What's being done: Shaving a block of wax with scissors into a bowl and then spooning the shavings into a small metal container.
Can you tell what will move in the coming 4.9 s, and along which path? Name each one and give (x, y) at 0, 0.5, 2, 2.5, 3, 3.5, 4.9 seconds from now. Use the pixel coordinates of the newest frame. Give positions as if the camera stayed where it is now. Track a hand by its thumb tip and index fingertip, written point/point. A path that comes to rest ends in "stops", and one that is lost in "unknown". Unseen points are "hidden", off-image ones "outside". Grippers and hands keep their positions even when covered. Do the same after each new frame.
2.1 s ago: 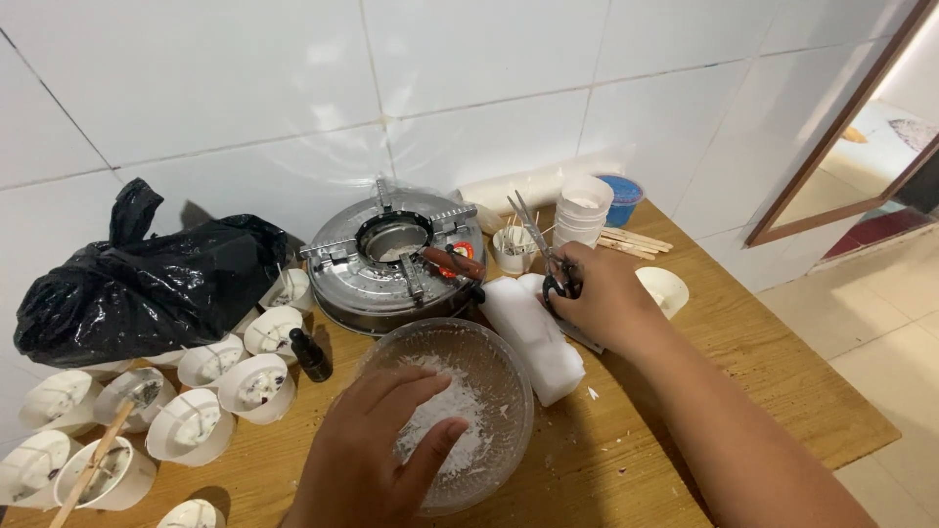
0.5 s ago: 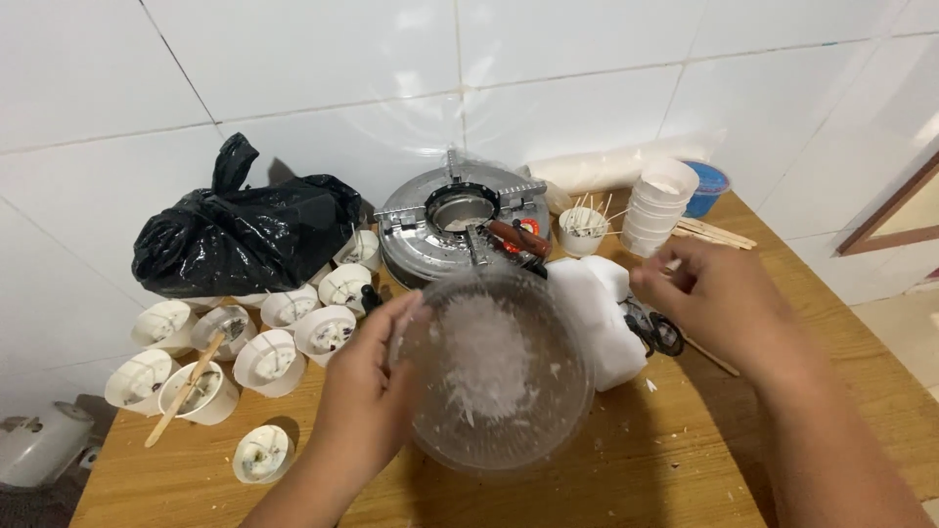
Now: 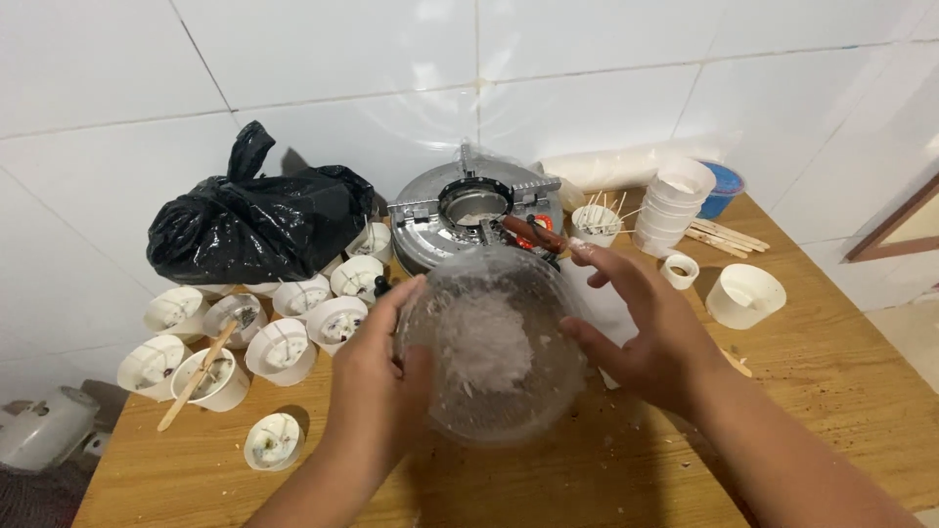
clear plastic bowl: (491, 346) (487, 347) (486, 323) (405, 247) (444, 264) (440, 281) (493, 316)
small metal pot with wooden handle: (477, 205) (477, 205) (484, 182) (547, 305) (499, 382) stops
left hand: (431, 343)/(422, 281) (417, 353)/(428, 287) (392, 342)/(388, 297) (353, 314)/(316, 309) (401, 324)/(364, 294) (365, 313)/(352, 244) (444, 347)/(410, 250)
right hand: (570, 327)/(580, 252) (594, 285)/(595, 249) (561, 208)/(562, 239) (646, 320)/(658, 332) (588, 401)/(602, 391) (541, 311)/(565, 299) (540, 331)/(528, 315)

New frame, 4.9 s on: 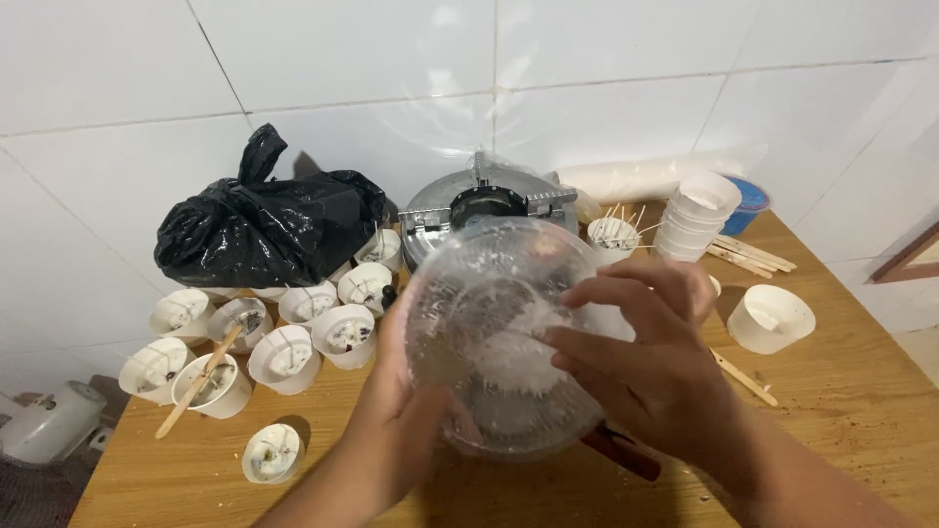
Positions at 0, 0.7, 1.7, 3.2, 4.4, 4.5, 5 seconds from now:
clear plastic bowl: (508, 337) (415, 273) (477, 317) (475, 300) (388, 257) (389, 260) (398, 270)
small metal spoon: (536, 337) (542, 397) (540, 306) (547, 346) (556, 352) (553, 354) (542, 361)
left hand: (455, 369)/(422, 265) (390, 356)/(326, 249) (408, 375)/(398, 265) (451, 349)/(395, 275) (383, 334)/(317, 275) (384, 342)/(317, 273) (389, 355)/(303, 255)
right hand: (558, 357)/(545, 339) (568, 388)/(566, 396) (588, 326)/(565, 316) (568, 328)/(558, 345) (591, 338)/(570, 353) (594, 349)/(574, 363) (571, 348)/(561, 359)

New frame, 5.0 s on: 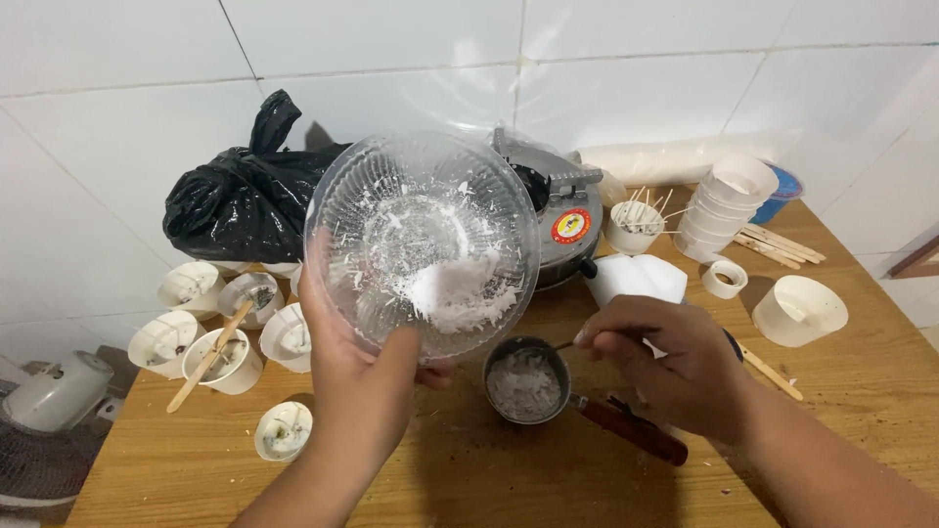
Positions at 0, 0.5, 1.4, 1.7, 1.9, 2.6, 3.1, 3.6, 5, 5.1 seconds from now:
clear plastic bowl: (421, 246) (431, 253) (485, 292) (513, 319) (513, 320) (461, 281) (405, 250) (413, 254) (499, 299) (515, 308)
small metal spoon: (566, 346) (606, 332) (569, 330) (555, 353) (558, 342) (598, 310) (588, 349) (566, 369) (548, 331) (529, 367)
left hand: (411, 335)/(322, 228) (409, 334)/(326, 232) (448, 340)/(406, 247) (485, 362)/(450, 267) (461, 380)/(451, 269) (404, 311)/(389, 238) (346, 292)/(322, 239) (350, 296)/(328, 240) (407, 349)/(413, 230) (444, 327)/(440, 241)
right hand: (599, 334)/(586, 345) (648, 315)/(627, 332) (605, 331)/(587, 332) (585, 352)/(570, 359) (598, 339)/(585, 343) (661, 298)/(638, 312) (607, 345)/(604, 357) (600, 367)/(583, 387) (613, 370)/(575, 333) (575, 415)/(544, 387)

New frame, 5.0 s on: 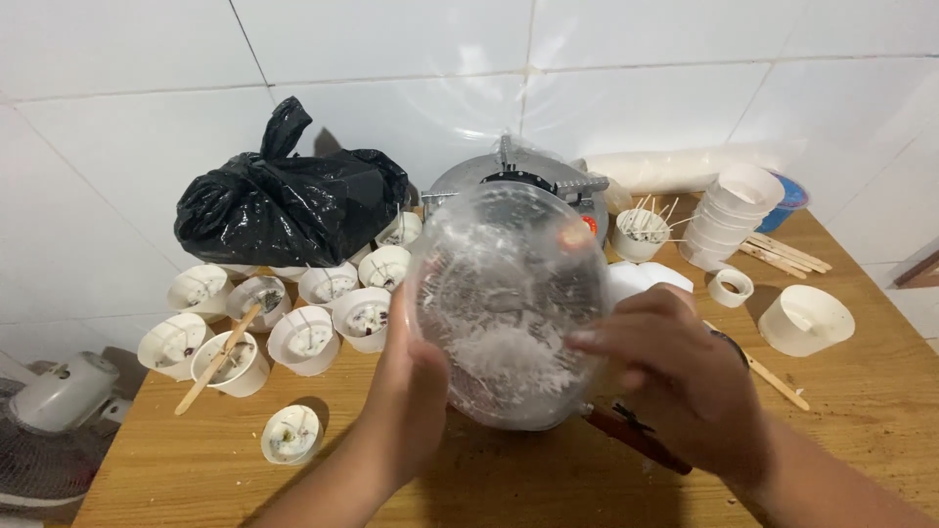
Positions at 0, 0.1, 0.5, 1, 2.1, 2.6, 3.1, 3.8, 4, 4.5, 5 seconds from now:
clear plastic bowl: (508, 305) (523, 314) (519, 315) (532, 333) (536, 333) (533, 330) (532, 329) (526, 326) (520, 320) (521, 318) (511, 311)
small metal spoon: (555, 337) (535, 372) (540, 387) (554, 338) (563, 325) (552, 329) (548, 340) (553, 316) (559, 298) (561, 310) (557, 337)
left hand: (419, 353)/(421, 236) (454, 331)/(448, 246) (434, 352)/(438, 246) (435, 350)/(465, 264) (435, 357)/(475, 259) (434, 362)/(462, 261) (449, 352)/(459, 256) (438, 350)/(452, 256) (429, 348)/(430, 257) (435, 348)/(437, 247) (450, 345)/(424, 248)
right hand: (620, 377)/(581, 339) (582, 421)/(550, 393) (608, 458)/(548, 421) (636, 352)/(578, 340) (646, 348)/(583, 329) (623, 352)/(575, 337) (619, 363)/(571, 351) (614, 350)/(575, 329) (635, 331)/(584, 309) (635, 337)/(587, 314) (616, 356)/(575, 345)

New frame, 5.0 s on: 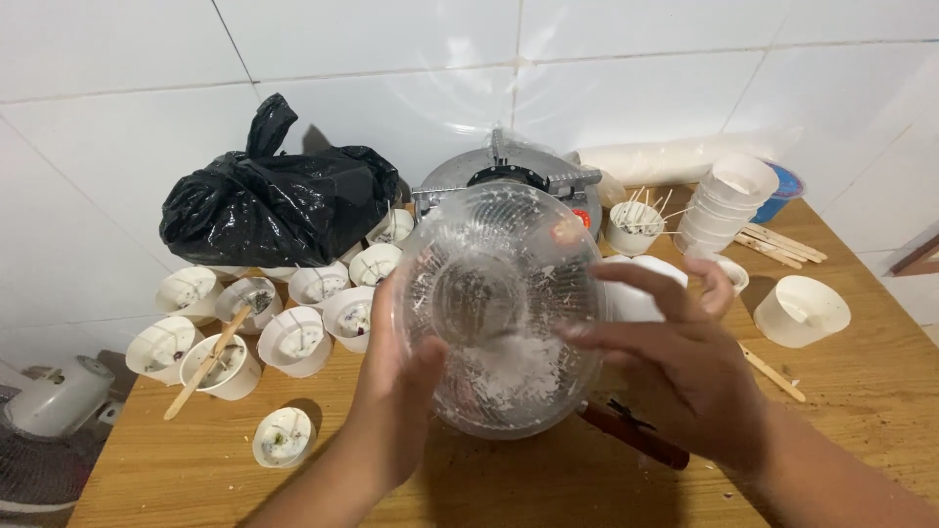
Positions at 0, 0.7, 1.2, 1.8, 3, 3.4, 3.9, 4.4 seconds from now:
clear plastic bowl: (500, 309) (499, 311) (493, 304) (485, 301) (433, 269) (399, 249) (405, 252) (413, 254)
small metal spoon: (549, 334) (554, 311) (575, 287) (562, 353) (602, 314) (597, 335) (591, 338) (590, 330)
left hand: (434, 348)/(412, 246) (433, 355)/(411, 249) (437, 338)/(412, 237) (426, 329)/(401, 241) (382, 299)/(358, 241) (360, 294)/(315, 236) (362, 296)/(322, 238) (369, 293)/(330, 237)
right hand: (609, 353)/(567, 343) (621, 328)/(577, 321) (644, 312)/(602, 298) (598, 327)/(577, 366) (677, 280)/(645, 312) (652, 284)/(641, 324) (629, 291)/(624, 339) (634, 292)/(618, 334)

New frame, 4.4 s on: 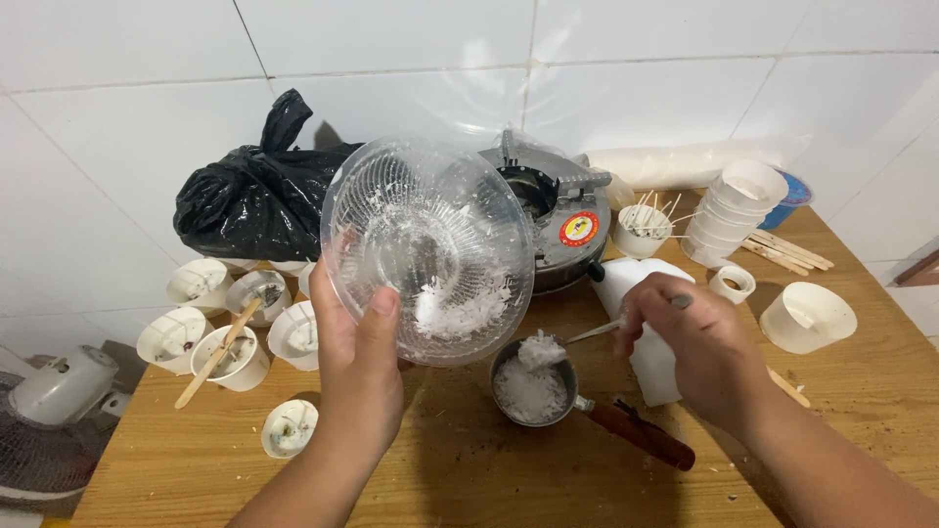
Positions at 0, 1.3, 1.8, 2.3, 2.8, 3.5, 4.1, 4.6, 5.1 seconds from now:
clear plastic bowl: (427, 251) (475, 277) (432, 254) (428, 252) (437, 256) (439, 257) (507, 294) (497, 285) (507, 295)
small metal spoon: (599, 330) (632, 308) (618, 325) (592, 351) (576, 370) (581, 355) (575, 302) (566, 354) (541, 386)
left hand: (385, 287)/(345, 232) (439, 307)/(412, 242) (400, 289)/(355, 227) (383, 289)/(345, 231) (390, 292)/(359, 235) (395, 295)/(363, 233) (453, 353)/(444, 248) (445, 339)/(431, 248) (444, 346)/(442, 249)
right hand: (644, 294)/(627, 335) (708, 266)/(688, 303) (689, 284)/(667, 322) (649, 379)/(619, 371) (624, 356)/(599, 375) (634, 348)/(604, 363) (636, 333)/(595, 316) (623, 385)/(580, 366) (615, 460)/(562, 428)

